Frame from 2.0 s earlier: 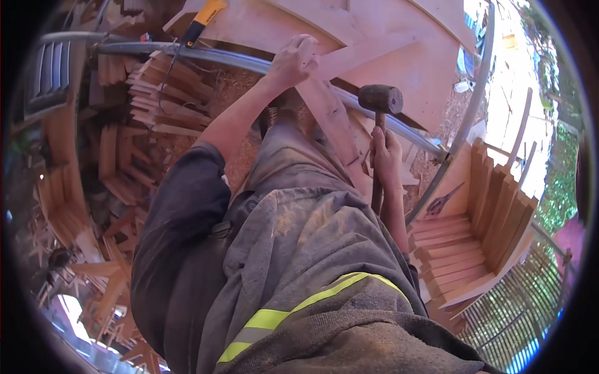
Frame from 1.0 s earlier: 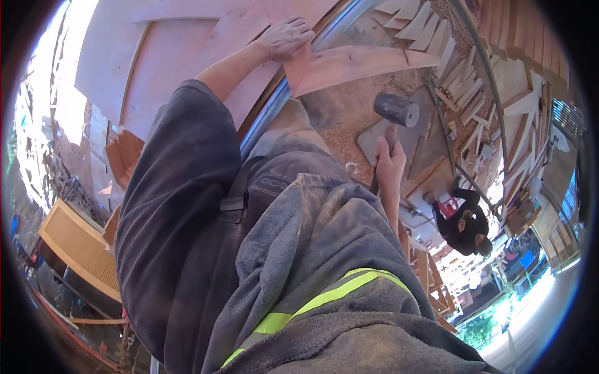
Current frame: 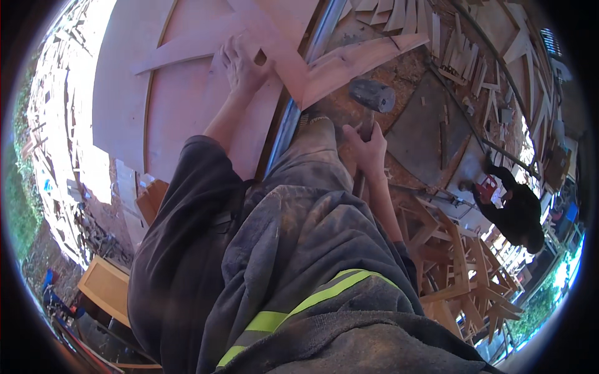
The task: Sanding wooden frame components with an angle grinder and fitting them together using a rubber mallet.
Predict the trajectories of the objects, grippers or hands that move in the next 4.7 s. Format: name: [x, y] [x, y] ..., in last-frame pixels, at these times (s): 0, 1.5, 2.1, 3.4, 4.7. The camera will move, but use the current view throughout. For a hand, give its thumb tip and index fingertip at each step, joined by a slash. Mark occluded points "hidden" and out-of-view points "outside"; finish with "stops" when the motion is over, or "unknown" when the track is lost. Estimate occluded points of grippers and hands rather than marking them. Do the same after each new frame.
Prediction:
black rubber mallet with wooden handle: [371, 103] [351, 54] [334, 112] [321, 120] [308, 125]
angular wooden chair side frame: [271, 42] [284, 46] [288, 51] [292, 50] [299, 66]
left hand: [271, 58]/[245, 37] [246, 71]/[217, 47] [264, 54]/[244, 27] [256, 58]/[244, 35] [312, 53]/[301, 28]
right hand: [349, 127]/[358, 130] [348, 79]/[358, 72] [334, 135]/[341, 132] [326, 138]/[337, 135] [319, 146]/[329, 144]

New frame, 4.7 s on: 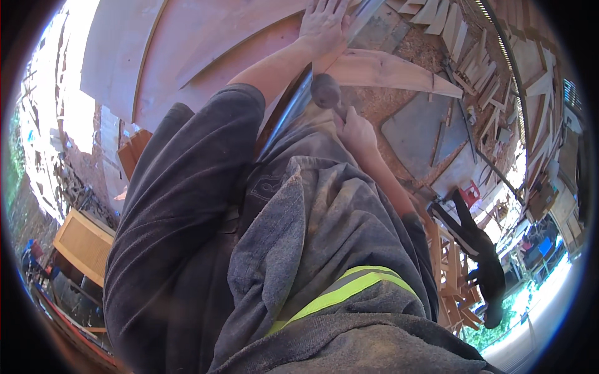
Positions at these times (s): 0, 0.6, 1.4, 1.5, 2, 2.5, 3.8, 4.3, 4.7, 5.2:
black rubber mallet with wooden handle: [328, 95] [315, 88] [331, 68] [341, 59] [407, 47] [432, 92] [464, 138] [374, 66] [469, 208] [404, 134]
angular wooden chair side frame: [332, 33] [337, 23] [332, 25] [332, 22] [334, 36] [332, 44] [334, 56] stops
left hand: [350, 23]/outside [348, 16]/outside [340, 19]/outside [339, 20]/outside [345, 20]/outside [344, 17]/[343, 5] [353, 18]/[351, 6] [351, 17]/[349, 6] [349, 19]/[348, 7] [351, 25]/[350, 12]
right hand: [335, 120]/[345, 120] [330, 119]/[339, 122] [338, 92]/[347, 98] [345, 92]/[354, 98] [388, 86]/[384, 91] [379, 83]/[381, 86] [417, 111]/[414, 90] [356, 85]/[372, 92] [423, 174]/[419, 140] [352, 121]/[358, 112]

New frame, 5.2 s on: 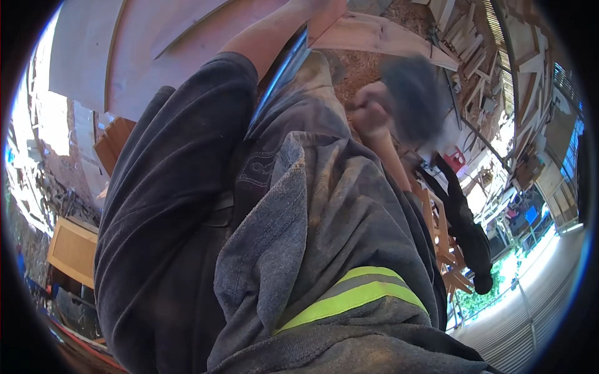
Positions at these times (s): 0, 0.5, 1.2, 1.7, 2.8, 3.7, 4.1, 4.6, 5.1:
black rubber mallet with wooden handle: [410, 99] [330, 60] [415, 147] [391, 91] [383, 88] [438, 33] [429, 4] outside hidden
angular wooden chair side frame: [328, 19] [332, 18] [333, 15] outside outside outside outside outside outside
left hand: outside outside outside outside [337, 57]/[349, 23] [358, 26]/[371, 9] [369, 47]/[328, 46] [370, 23]/[349, 13] [366, 14]/[348, 6]
right hand: [355, 85]/[359, 76] [331, 75]/[340, 79] [356, 110]/[359, 103] [377, 106]/[375, 112] [375, 107]/[371, 112] [441, 60]/[440, 70] [446, 33]/[450, 43] [373, 7]/[381, 4] unknown

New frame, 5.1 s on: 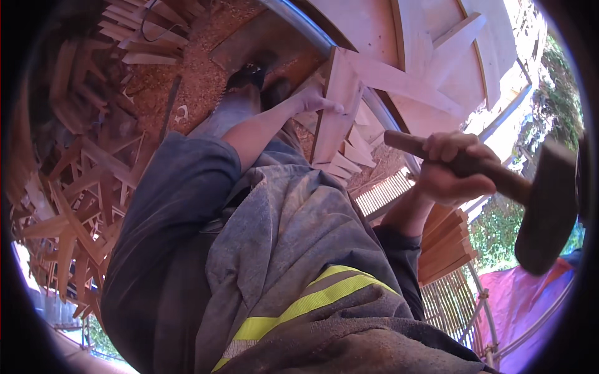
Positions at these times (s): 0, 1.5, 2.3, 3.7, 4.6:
black rubber mallet with wooden handle: [524, 192] [381, 70] [384, 78] [385, 91] [376, 79]
angular wooden chair side frame: [388, 79] [397, 85] [400, 87] [408, 86] [400, 83]
right hand: [489, 198]/[466, 148] [371, 94]/[368, 98] [377, 96]/[377, 99] [376, 107]/[373, 116] [374, 107]/[379, 107]

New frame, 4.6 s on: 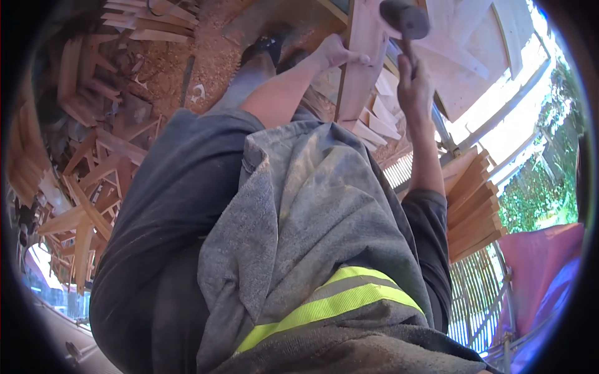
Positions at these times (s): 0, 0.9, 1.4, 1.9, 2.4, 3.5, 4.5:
black rubber mallet with wooden handle: [405, 28] [481, 22] [431, 90] [404, 215] [375, 227] [403, 234] [403, 234]
angular wooden chair side frame: [426, 42] [402, 25] [417, 30] [418, 26] [418, 26] [418, 32] [415, 37]
left hand: [366, 61]/[364, 47] [371, 65]/[366, 50] [352, 51]/[332, 24] [354, 43]/[368, 14] [359, 44]/[372, 16] [343, 5]/[331, 1] [333, 4]/[331, 2]
right hand: [403, 63]/[407, 65] [409, 33]/[406, 40] [407, 97]/[398, 108] [377, 199]/[364, 196] [360, 216]/[350, 213] [343, 80]/[374, 83] [368, 55]/[370, 64]

